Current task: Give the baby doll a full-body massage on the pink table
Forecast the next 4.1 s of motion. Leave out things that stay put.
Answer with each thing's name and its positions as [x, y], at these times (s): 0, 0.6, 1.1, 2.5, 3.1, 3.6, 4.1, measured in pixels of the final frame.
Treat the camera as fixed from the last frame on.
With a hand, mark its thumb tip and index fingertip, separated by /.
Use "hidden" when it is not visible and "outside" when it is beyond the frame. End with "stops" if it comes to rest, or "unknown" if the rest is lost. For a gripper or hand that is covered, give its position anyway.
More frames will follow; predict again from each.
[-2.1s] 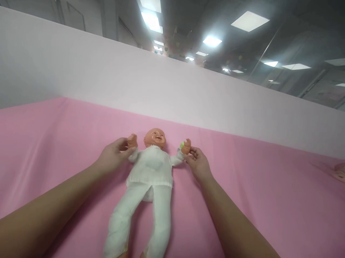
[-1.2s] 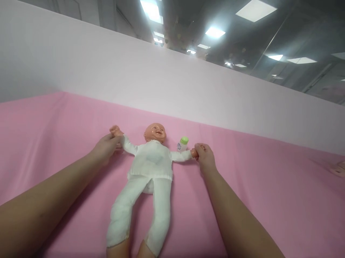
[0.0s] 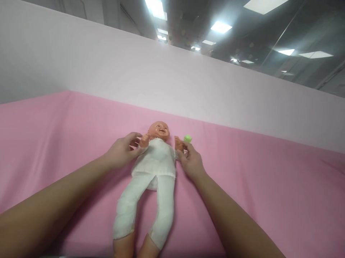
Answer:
left hand: [145, 150]/[144, 140] [121, 142]/[115, 137] [136, 200]/[151, 189] [139, 203]/[161, 197] [141, 162]/[152, 154] [143, 164]/[153, 158] [141, 203]/[164, 208]
right hand: [178, 152]/[179, 143] [194, 152]/[200, 146] [194, 151]/[203, 144] unknown

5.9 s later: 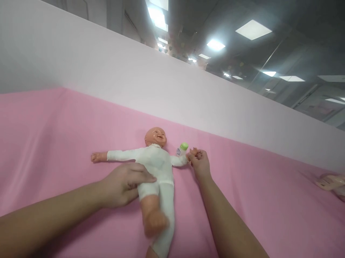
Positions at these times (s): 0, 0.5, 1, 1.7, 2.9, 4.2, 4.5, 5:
left hand: [143, 187]/[159, 182] [143, 167]/[151, 163] [148, 201]/[161, 206] [143, 169]/[150, 164] unknown
right hand: [187, 154]/[192, 151] [166, 162]/[161, 155] [191, 156]/[192, 154] [172, 160]/[170, 152] [189, 159]/[195, 155] [189, 160]/[192, 154] [188, 156]/[196, 150] [165, 162]/[160, 157]

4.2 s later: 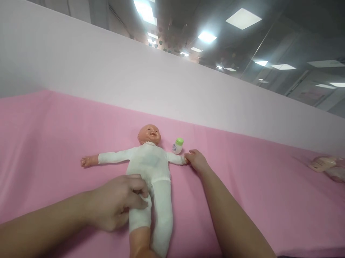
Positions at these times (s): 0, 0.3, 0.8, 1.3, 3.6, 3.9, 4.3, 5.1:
baby doll in white outfit: [149, 171] [150, 171] [149, 171] [150, 172] [139, 170] stops
left hand: [133, 213]/[147, 217] [137, 193]/[150, 190] [139, 167]/[138, 169] [137, 198]/[143, 196] [126, 146]/[126, 137] [134, 155]/[137, 146] [112, 139]/[112, 140] [133, 152]/[137, 140]
right hand: [186, 155]/[189, 149] [184, 151]/[192, 145] [160, 159]/[155, 155] [191, 148]/[197, 142] [159, 174]/[156, 156] [148, 180]/[147, 164] [128, 243]/[131, 229] [146, 193]/[141, 176]

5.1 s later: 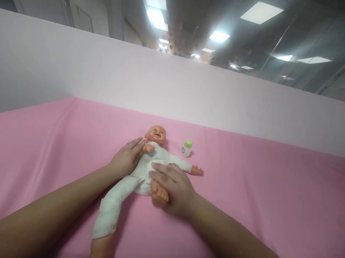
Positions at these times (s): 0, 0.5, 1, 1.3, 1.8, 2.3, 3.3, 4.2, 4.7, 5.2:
left hand: [142, 153]/[147, 141] [133, 145]/[133, 139] [129, 142]/[126, 134] [142, 156]/[149, 144] [130, 143]/[130, 142] unknown
right hand: [153, 194]/[149, 176] [147, 205]/[148, 178] [127, 251]/[120, 235] [151, 192]/[150, 170] [150, 204]/[148, 184] outside/[132, 250] [140, 235]/[135, 224] [156, 182]/[152, 168] [138, 254]/[132, 230] [141, 232]/[136, 213]

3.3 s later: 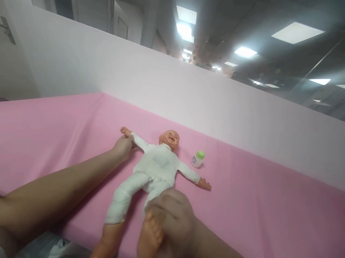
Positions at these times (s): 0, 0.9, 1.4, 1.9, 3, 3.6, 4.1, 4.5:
right hand: [149, 231]/[146, 219] [167, 184]/[165, 170] [143, 249]/[141, 225] [151, 229]/[149, 209] [130, 256]/[132, 240] [162, 186]/[161, 173] [135, 252]/[133, 229] [141, 238]/[146, 216]

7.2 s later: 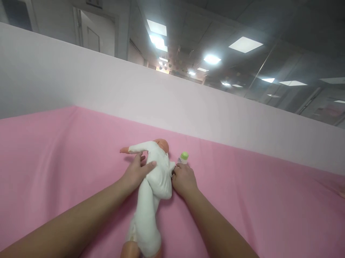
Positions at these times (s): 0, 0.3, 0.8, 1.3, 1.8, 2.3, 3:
right hand: [175, 174]/[173, 175] [166, 173]/[166, 167] [151, 195]/[162, 163] [162, 197]/[163, 163] [160, 183]/[163, 175] [161, 183]/[159, 184] [160, 182]/[157, 184]

